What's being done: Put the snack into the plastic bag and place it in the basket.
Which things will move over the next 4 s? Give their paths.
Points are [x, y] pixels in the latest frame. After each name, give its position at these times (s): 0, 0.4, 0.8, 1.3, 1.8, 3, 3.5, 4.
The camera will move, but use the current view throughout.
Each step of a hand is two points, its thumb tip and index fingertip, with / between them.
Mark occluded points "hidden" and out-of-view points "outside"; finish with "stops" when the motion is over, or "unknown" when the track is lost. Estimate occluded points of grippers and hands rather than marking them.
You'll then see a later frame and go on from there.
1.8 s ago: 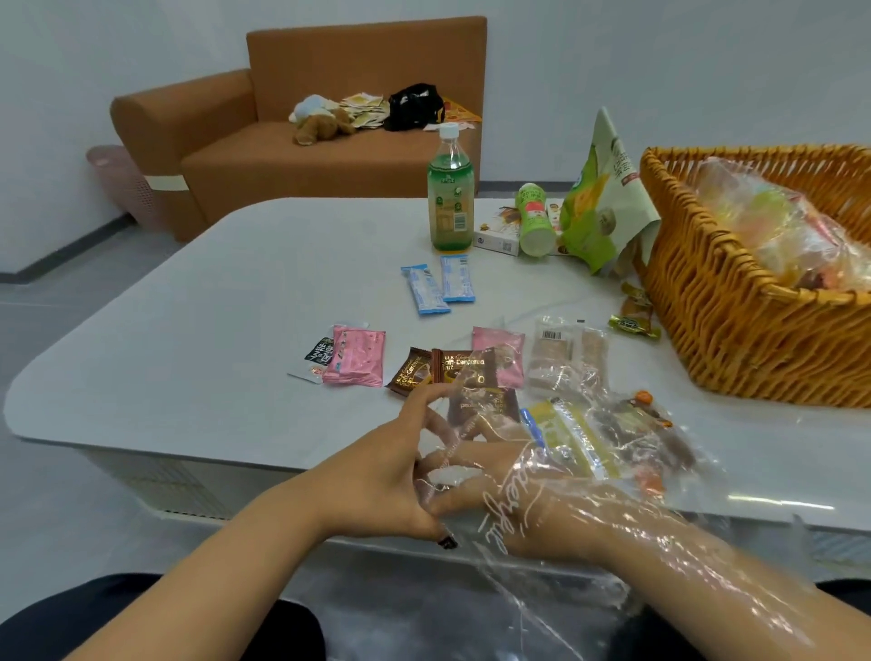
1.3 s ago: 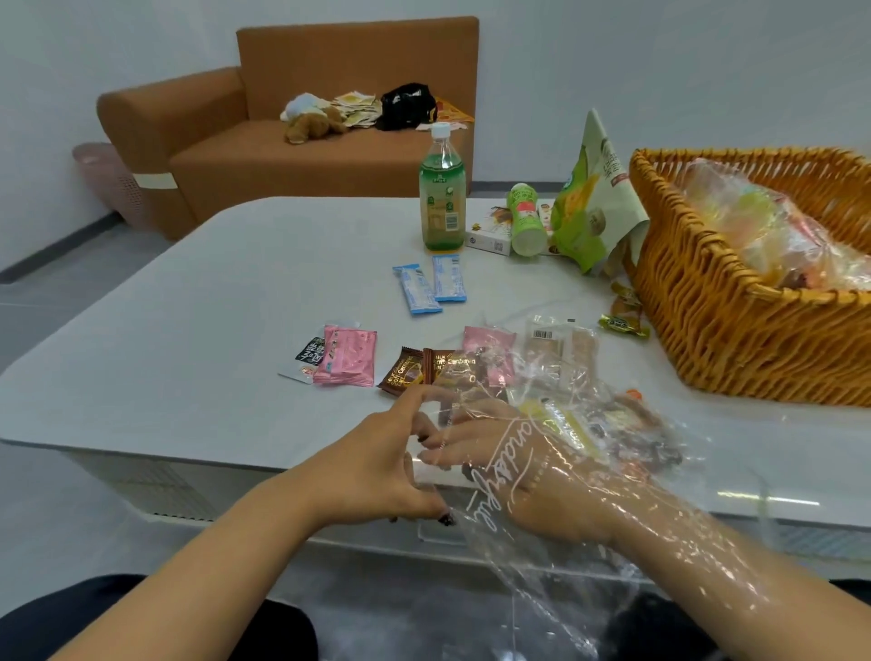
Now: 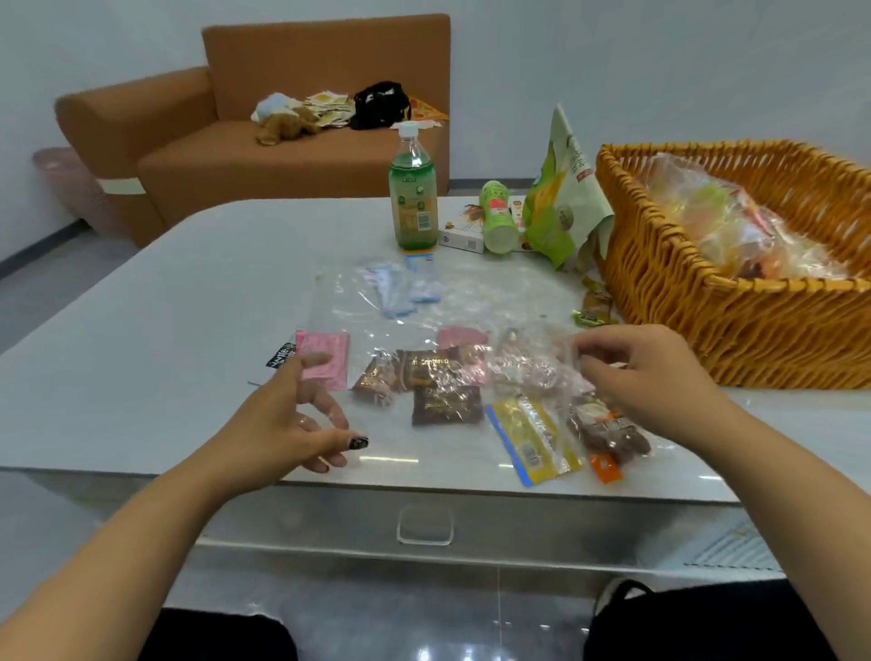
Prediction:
clear plastic bag with white lettering: [435, 341] [387, 302] [370, 284] [365, 268] [351, 264] [427, 302] [459, 347] [466, 352]
clear twin pack of tan snacks: [527, 360] [527, 360] [527, 360] [527, 360] [505, 356] [552, 294] [533, 346] [541, 326]
clear and orange packet of dark snack: [604, 431] [599, 424] [608, 389] [593, 397] stops
left hand: [364, 438]/[339, 355] [344, 414]/[303, 351] [339, 393]/[294, 345] [327, 388]/[280, 339] [319, 383]/[271, 332] [350, 409]/[313, 335] [379, 448]/[363, 363] [368, 456]/[360, 366]
right hand: [576, 359]/[553, 345] [577, 447]/[620, 395] [576, 425]/[632, 367] [539, 331]/[576, 340] [521, 370]/[545, 361] [567, 290]/[566, 259] [545, 316]/[528, 316] [561, 307]/[549, 306]

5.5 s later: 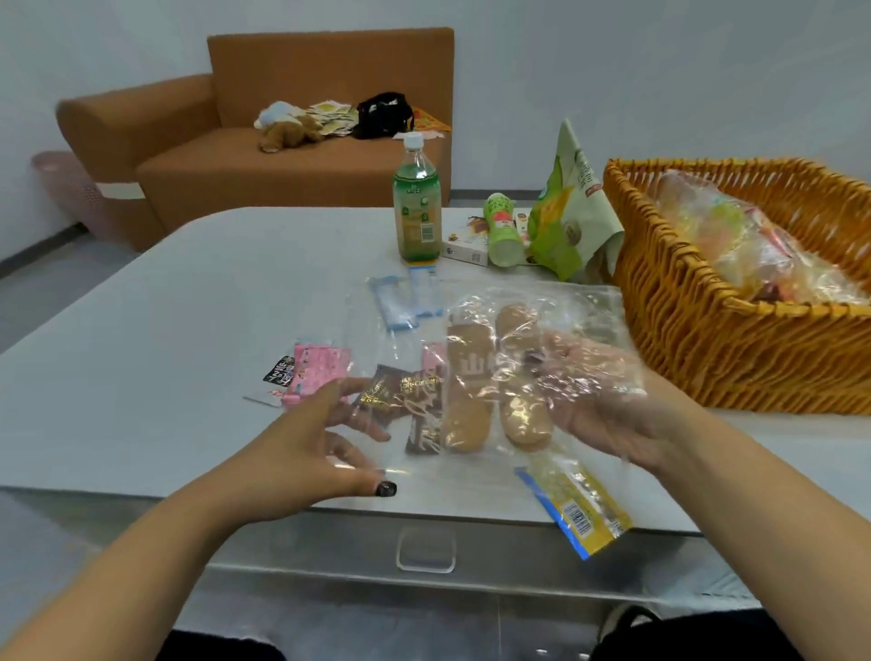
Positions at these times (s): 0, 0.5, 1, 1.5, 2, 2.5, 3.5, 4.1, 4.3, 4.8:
clear plastic bag with white lettering: [490, 382] [533, 460] [523, 425] [367, 317] [376, 316] [420, 367] [492, 386] [494, 387] [473, 389] [401, 386]
clear twin pack of tan snacks: [497, 377] [457, 462] [407, 440] [310, 382] [315, 375] [335, 408] [404, 406] [392, 401] [356, 403] [344, 371]
yellow and blue snack packet: [574, 504] [574, 504] [574, 504] [569, 496] [569, 365] [511, 331] [504, 382] [442, 385] [391, 380] [294, 388]
left hand: [396, 492]/[384, 383] [433, 419]/[433, 407] [393, 381]/[413, 388] [271, 352]/[312, 357] [273, 338]/[311, 348] [302, 355]/[329, 377] [385, 355]/[398, 371] [384, 358]/[391, 361] [363, 340]/[372, 358] [313, 332]/[332, 351]

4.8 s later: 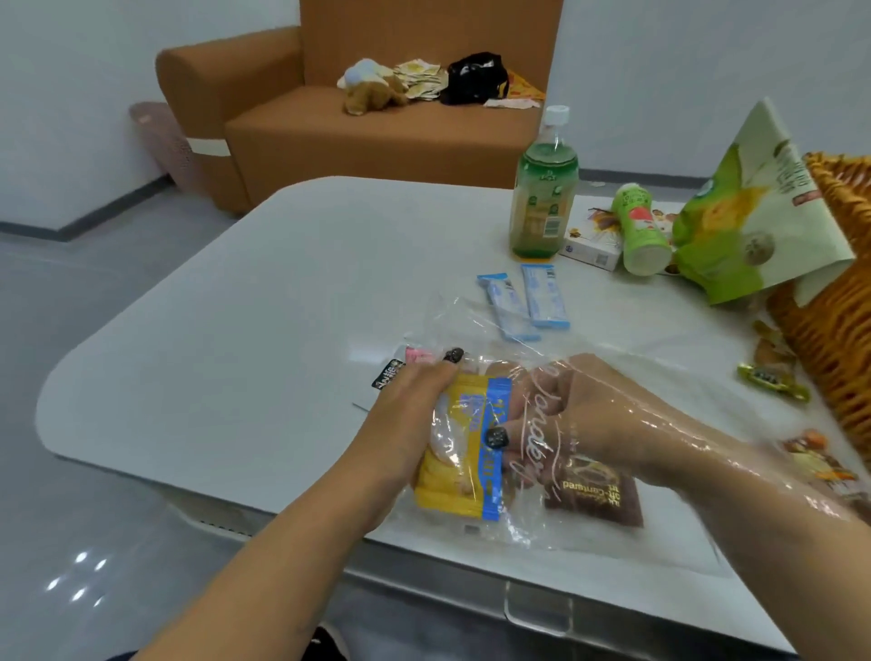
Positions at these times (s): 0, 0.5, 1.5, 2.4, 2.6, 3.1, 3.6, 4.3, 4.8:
clear plastic bag with white lettering: [572, 443] [531, 366] [390, 176] [508, 293] [524, 327] [555, 362] [561, 384] [673, 504] [687, 509]
clear twin pack of tan snacks: [493, 409] [433, 392] [372, 257] [438, 347] [454, 374] [465, 397] [469, 401] [560, 507] [580, 523]
yellow and blue snack packet: [463, 444] [389, 415] [360, 307] [420, 398] [436, 420] [444, 439] [449, 445] [525, 526] [551, 534]
pink snack packet: [419, 357] [417, 369] [413, 393] [719, 312] [724, 320] [730, 346] [696, 357] [577, 421] [562, 426]
left hand: [461, 358]/[476, 380] [387, 325]/[403, 350] [322, 268]/[351, 280] [400, 324]/[425, 336] [415, 336]/[442, 356] [421, 354]/[450, 367] [429, 351]/[449, 372] [519, 418]/[539, 445] [559, 409]/[568, 434]
right hand: [499, 448]/[512, 436] [536, 330]/[535, 331] [376, 385]/[438, 365] [765, 321]/[742, 315] [798, 318]/[743, 302] [833, 327]/[746, 335] [733, 370]/[741, 348] [640, 436]/[628, 409] unknown

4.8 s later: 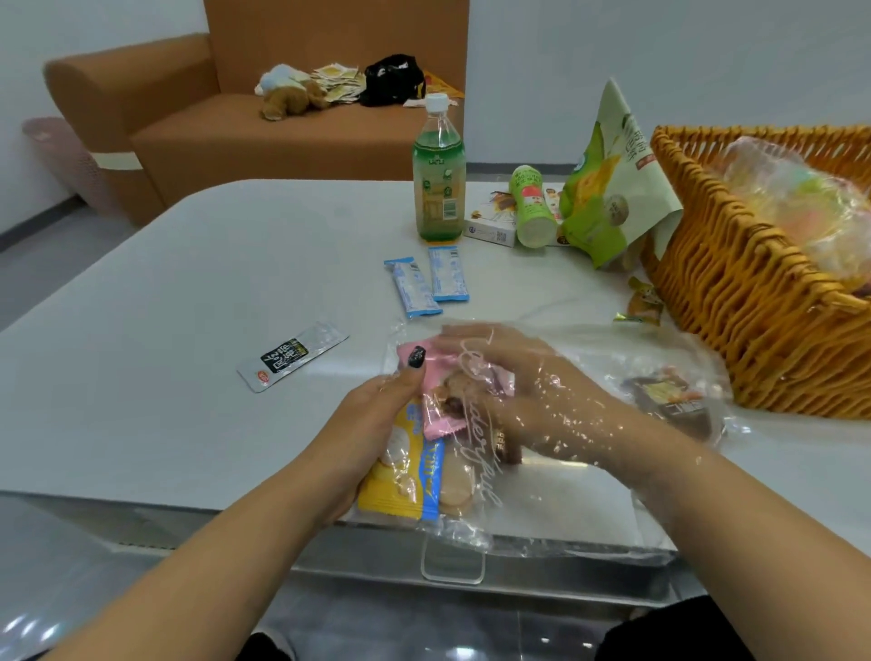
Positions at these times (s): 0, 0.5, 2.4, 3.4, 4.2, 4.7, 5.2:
clear plastic bag with white lettering: [544, 436] [489, 378] [475, 456] [368, 274] [437, 353] [460, 384] [492, 390]
clear twin pack of tan snacks: [456, 463] [417, 417] [391, 479] [314, 341] [385, 376] [402, 416] [425, 437]
yellow and blue snack packet: [404, 466] [364, 421] [342, 479] [280, 388] [339, 414] [357, 434] [378, 433]
pink snack packet: [452, 386] [402, 343] [365, 383] [244, 307] [330, 322] [358, 340] [382, 327]
pink snack packet: [481, 363] [481, 363] [481, 363] [484, 362] [530, 327] [446, 391] [440, 365]
left hand: [423, 360]/[449, 388] [393, 323]/[396, 354] [371, 379]/[379, 394] [241, 309]/[287, 306] [333, 328]/[343, 333] [362, 340]/[364, 349] [376, 324]/[391, 346]

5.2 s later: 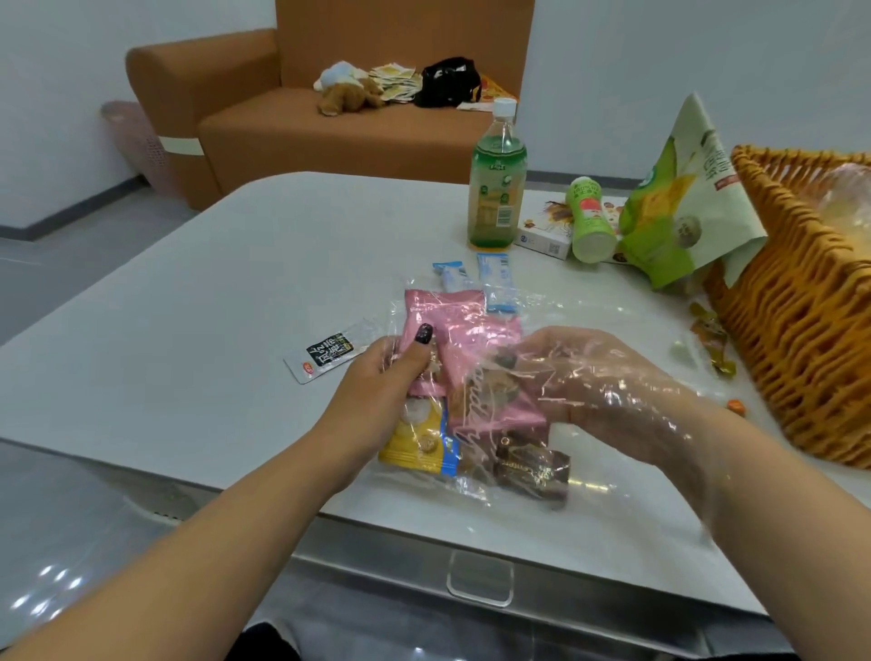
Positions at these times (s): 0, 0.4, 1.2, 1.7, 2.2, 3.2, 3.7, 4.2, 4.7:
clear plastic bag with white lettering: [544, 409] [585, 452] [577, 440] [415, 295] [366, 240] [471, 345] [479, 344] [531, 375] [572, 426]
clear twin pack of tan snacks: [468, 449] [489, 470] [413, 379] [370, 329] [335, 299] [428, 370] [439, 368] [479, 387] [518, 432]
yellow and blue snack packet: [422, 439] [436, 459] hidden hidden hidden hidden hidden hidden [413, 483]
pink snack packet: [435, 331] [474, 342] [447, 343] [299, 285] [245, 276] [366, 311] [374, 305] [427, 315] [464, 352]
pink snack packet: [493, 377] [485, 392] [444, 439] [340, 373] [317, 346] [384, 408] [394, 406] [429, 413] [459, 459]
brown and gold snack packet: [510, 412] [510, 412] [510, 412] [510, 412] [507, 410] [623, 319] [639, 308] [606, 340] [543, 350]
left hand: [431, 328]/[440, 351] [466, 372]/[479, 395] [464, 376]/[465, 382] [337, 291]/[339, 307] [290, 271]/[292, 287] [392, 328]/[389, 351] [396, 326]/[395, 340] [445, 333]/[429, 346] [491, 394]/[474, 382]
right hand: [503, 365]/[491, 357] [513, 397]/[514, 399] [477, 399]/[480, 415] [529, 285]/[518, 277] [494, 417]/[509, 369] [621, 325]/[572, 299] [623, 318]/[587, 303] [602, 366]/[578, 366] [565, 359]/[554, 366]

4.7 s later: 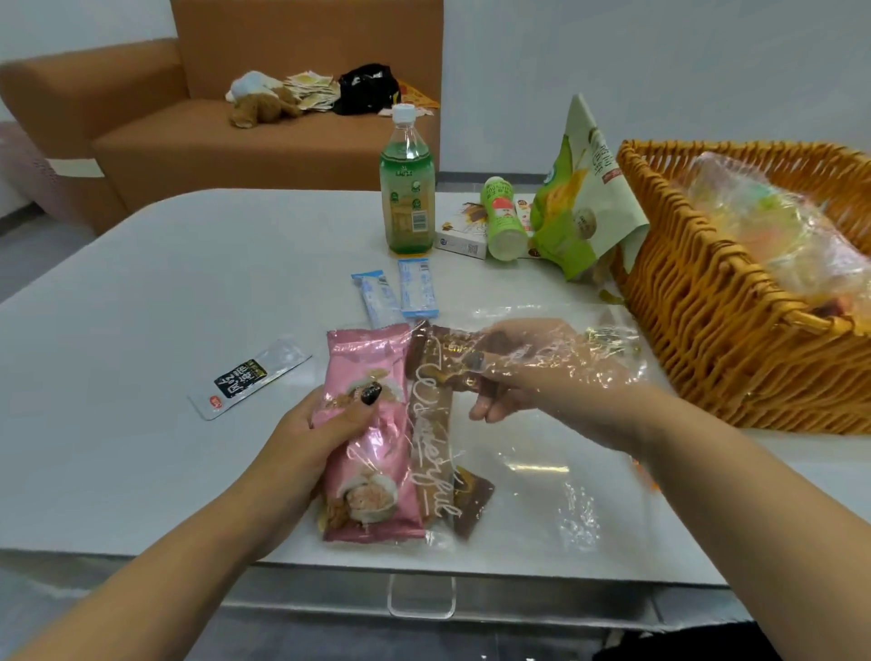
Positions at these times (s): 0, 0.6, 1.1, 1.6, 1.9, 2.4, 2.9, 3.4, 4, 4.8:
clear plastic bag with white lettering: [483, 429] [498, 456] [492, 473] [375, 332] [382, 347] [400, 397] [422, 372] [508, 487] stops
clear twin pack of tan snacks: [430, 443] [449, 468] [444, 490] [338, 383] [334, 392] [368, 427] [376, 424] [442, 499] [437, 508] [435, 489]
yellow and blue snack packet: [321, 515] [334, 542] [331, 556] [274, 486] [255, 506] [276, 524] [299, 542] [322, 562] [313, 562] [313, 570]
pink snack packet: [367, 368] [378, 382] [376, 395] [227, 351] [226, 354] [284, 360] [288, 356] [385, 393] [380, 398] [365, 392]
pink snack packet: [373, 480] [385, 503] [384, 519] [299, 427] [293, 449] [320, 478] [328, 471] [380, 527] [371, 535] [369, 531]
brown and gold snack packet: [446, 357] [451, 374] [435, 385] [278, 323] [276, 324] [339, 343] [344, 337] [441, 376] hidden hidden
brown and gold snack packet: [461, 497] [461, 497] [461, 497] [461, 497] [453, 482] [564, 372] [573, 335] [481, 409] [466, 405] [442, 374]
left hand: [393, 410]/[386, 396] [421, 437]/[413, 408] [403, 437]/[412, 422] [280, 354]/[292, 350] [279, 361]/[291, 358] [322, 383]/[337, 380] [327, 381]/[340, 374] [408, 441]/[414, 410] [416, 447]/[410, 413] [405, 451]/[411, 436]
right hand: [473, 363]/[461, 371] [454, 376]/[455, 388] [449, 407]/[438, 405] [480, 401]/[503, 404] [434, 498]/[447, 454] [569, 392]/[516, 378] [569, 350]/[532, 342] [458, 424]/[434, 412] [455, 420]/[421, 398] [458, 381]/[466, 391]

